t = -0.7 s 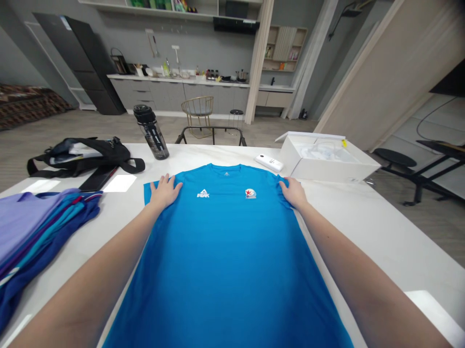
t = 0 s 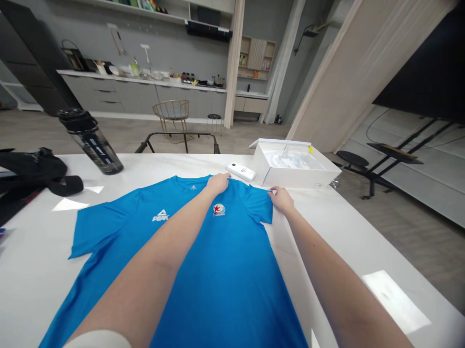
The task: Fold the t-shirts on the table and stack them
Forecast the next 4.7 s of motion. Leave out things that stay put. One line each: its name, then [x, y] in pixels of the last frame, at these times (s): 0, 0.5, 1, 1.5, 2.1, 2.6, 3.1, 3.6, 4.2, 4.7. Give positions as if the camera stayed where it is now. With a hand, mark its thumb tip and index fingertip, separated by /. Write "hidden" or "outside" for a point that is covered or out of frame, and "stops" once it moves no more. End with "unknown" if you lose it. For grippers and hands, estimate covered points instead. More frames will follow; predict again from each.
bright blue t-shirt with chest logos: [190, 266] [192, 265] [182, 267] [184, 275] [176, 270] [171, 281] [165, 295] [161, 306] [147, 303] outside
left hand: [228, 181]/[230, 177] [227, 176]/[229, 176] [199, 168]/[200, 165] [181, 207]/[171, 210] [163, 194]/[159, 195] [178, 225]/[184, 221] [179, 244]/[186, 242] [192, 264]/[200, 252] outside/[216, 330] outside/[188, 325]
right hand: [270, 191]/[271, 190] [268, 185]/[270, 190] [161, 185]/[168, 186] [215, 183]/[211, 177] [211, 175]/[214, 174] [203, 217]/[204, 217] [224, 329]/[228, 319] outside/[213, 347] outside unknown

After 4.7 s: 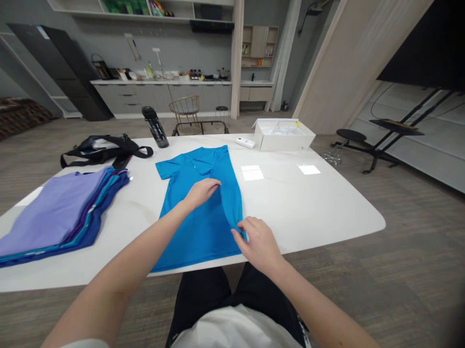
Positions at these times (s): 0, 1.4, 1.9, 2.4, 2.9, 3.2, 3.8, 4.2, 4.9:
bright blue t-shirt with chest logos: [203, 205] [200, 196] [200, 197] [199, 197] [203, 196] [203, 196] [204, 188] [203, 187] [201, 191]
left hand: [218, 188]/[222, 186] [198, 248]/[202, 243] [202, 257]/[205, 256] [205, 254]/[205, 252] [205, 211]/[208, 210] [199, 169]/[200, 168] [197, 157]/[194, 158] [190, 151]/[189, 150] [195, 162]/[195, 160]
right hand: [235, 230]/[236, 232] [242, 247]/[240, 247] [250, 250]/[247, 251] [241, 252]/[240, 246] [234, 207]/[233, 209] [227, 166]/[226, 167] [222, 150]/[223, 149] [221, 148]/[222, 147] [216, 158]/[216, 158]

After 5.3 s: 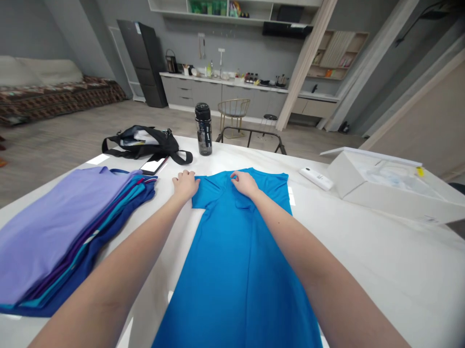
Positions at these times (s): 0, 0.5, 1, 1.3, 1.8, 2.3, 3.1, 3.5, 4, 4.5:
bright blue t-shirt with chest logos: [236, 244] [234, 238] [269, 237] [267, 245] [267, 242] [265, 238] [270, 246] [272, 275] [276, 294] [285, 325]
left hand: [199, 178]/[195, 174] [202, 167]/[199, 171] [308, 162]/[301, 167] [255, 180]/[261, 177] [251, 174]/[250, 176] [253, 173]/[252, 175] [263, 187]/[262, 186] [260, 250]/[256, 243] [244, 279]/[238, 267] [246, 347]/[245, 333]
right hand: [234, 180]/[231, 177] [235, 166]/[233, 167] [278, 169]/[276, 171] [286, 190]/[288, 193] [289, 191]/[288, 194] [292, 191]/[290, 193] [278, 197]/[277, 195] [270, 238]/[268, 236] [265, 233]/[266, 240] [256, 262]/[268, 273]

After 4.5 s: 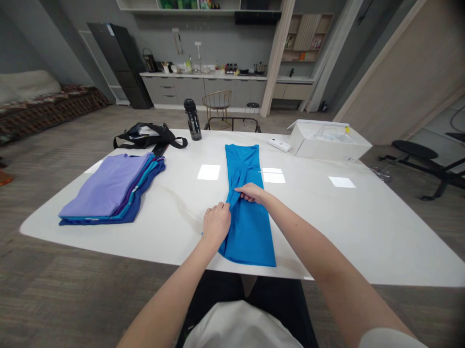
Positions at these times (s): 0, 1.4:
left hand: [227, 211]/[228, 210] [248, 257]/[251, 250]
right hand: [234, 189]/[241, 192] [257, 242]/[267, 250]

